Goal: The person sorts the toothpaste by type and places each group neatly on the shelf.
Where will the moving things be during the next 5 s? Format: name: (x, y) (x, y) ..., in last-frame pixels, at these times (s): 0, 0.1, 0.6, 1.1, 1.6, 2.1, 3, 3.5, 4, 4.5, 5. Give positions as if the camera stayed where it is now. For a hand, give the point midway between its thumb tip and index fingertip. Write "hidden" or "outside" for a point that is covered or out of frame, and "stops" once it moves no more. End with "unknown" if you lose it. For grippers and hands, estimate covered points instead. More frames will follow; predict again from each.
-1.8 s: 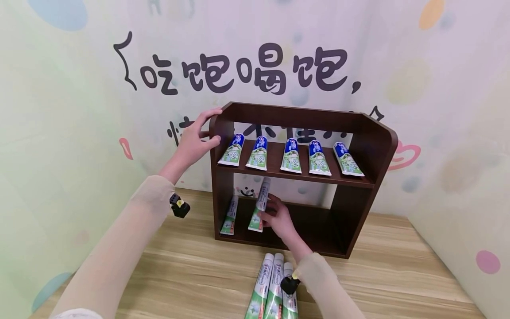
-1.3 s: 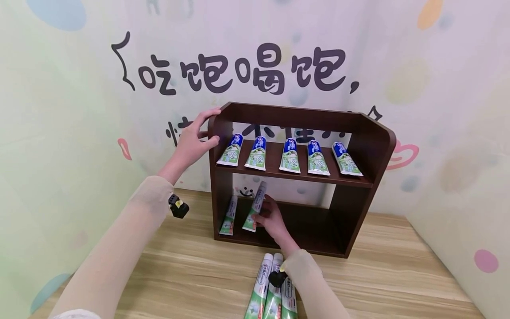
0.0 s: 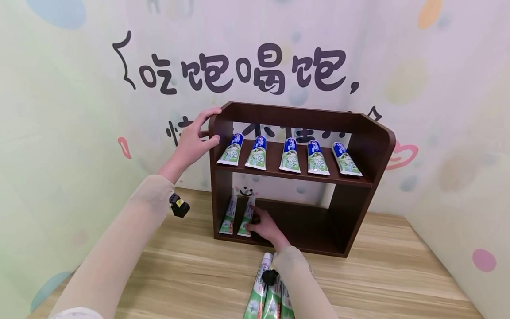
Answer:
right hand: (247, 215) (247, 215) (246, 216) (245, 218) (245, 218) (245, 218) (245, 218) (245, 218) (247, 214) (255, 213) (264, 219)

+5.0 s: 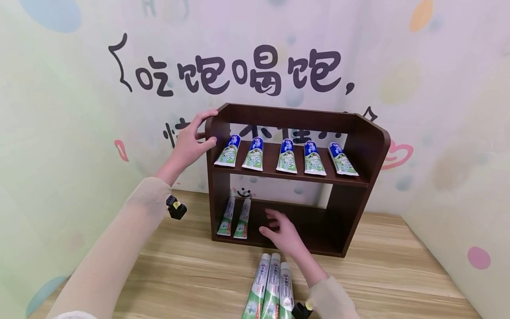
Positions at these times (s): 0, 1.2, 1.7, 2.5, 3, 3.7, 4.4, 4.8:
green and white toothpaste tube: (286, 292) (286, 292) (287, 292) (288, 292) (288, 289) (291, 288) (289, 284) (288, 277)
right hand: (262, 219) (277, 260) (280, 276) (283, 278) (284, 276) (285, 273) (286, 269) (286, 263)

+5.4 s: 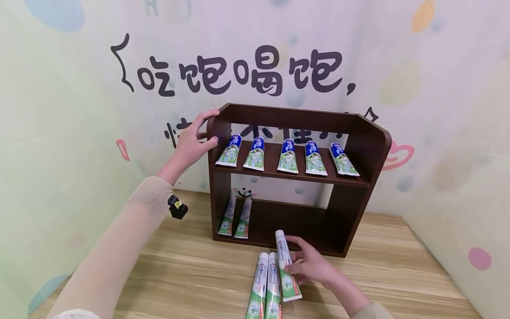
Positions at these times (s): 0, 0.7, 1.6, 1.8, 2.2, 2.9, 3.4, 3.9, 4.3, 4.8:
green and white toothpaste tube: (286, 266) (279, 249) (270, 224) (269, 219) (266, 212) (266, 217) (267, 219) stops
right hand: (283, 252) (278, 236) (270, 213) (269, 208) (267, 203) (267, 207) (266, 213) (265, 218) (265, 221) (265, 223)

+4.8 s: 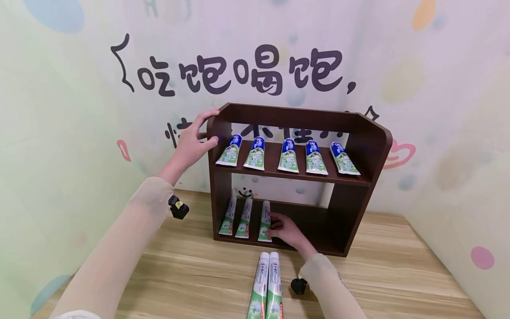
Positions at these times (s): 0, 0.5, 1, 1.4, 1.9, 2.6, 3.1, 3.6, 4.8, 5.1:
right hand: (266, 222) (266, 222) (266, 222) (266, 222) (266, 222) (267, 220) (269, 220) (270, 232) (272, 264) (272, 267)

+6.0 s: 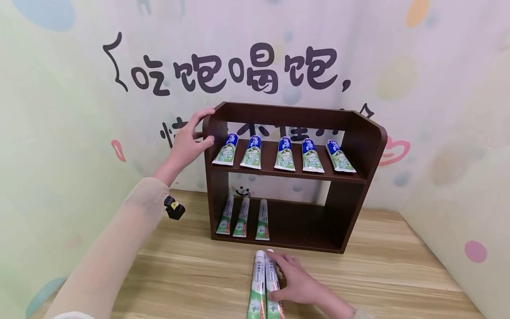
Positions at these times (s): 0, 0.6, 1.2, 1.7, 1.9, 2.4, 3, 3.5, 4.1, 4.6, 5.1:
green and white toothpaste tube: (273, 286) (275, 285) (279, 284) (280, 273) (281, 264) (285, 247) (281, 227) (280, 217) (284, 217) (289, 220) (287, 221)
right hand: (266, 272) (269, 275) (274, 274) (274, 262) (276, 255) (281, 237) (282, 218) (281, 211) (285, 211) (289, 214) (285, 217)

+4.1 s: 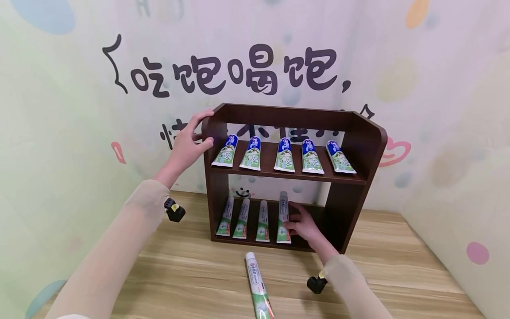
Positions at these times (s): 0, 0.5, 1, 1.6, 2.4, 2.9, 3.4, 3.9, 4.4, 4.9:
right hand: (285, 213) (290, 215) (286, 218) (286, 221) stops

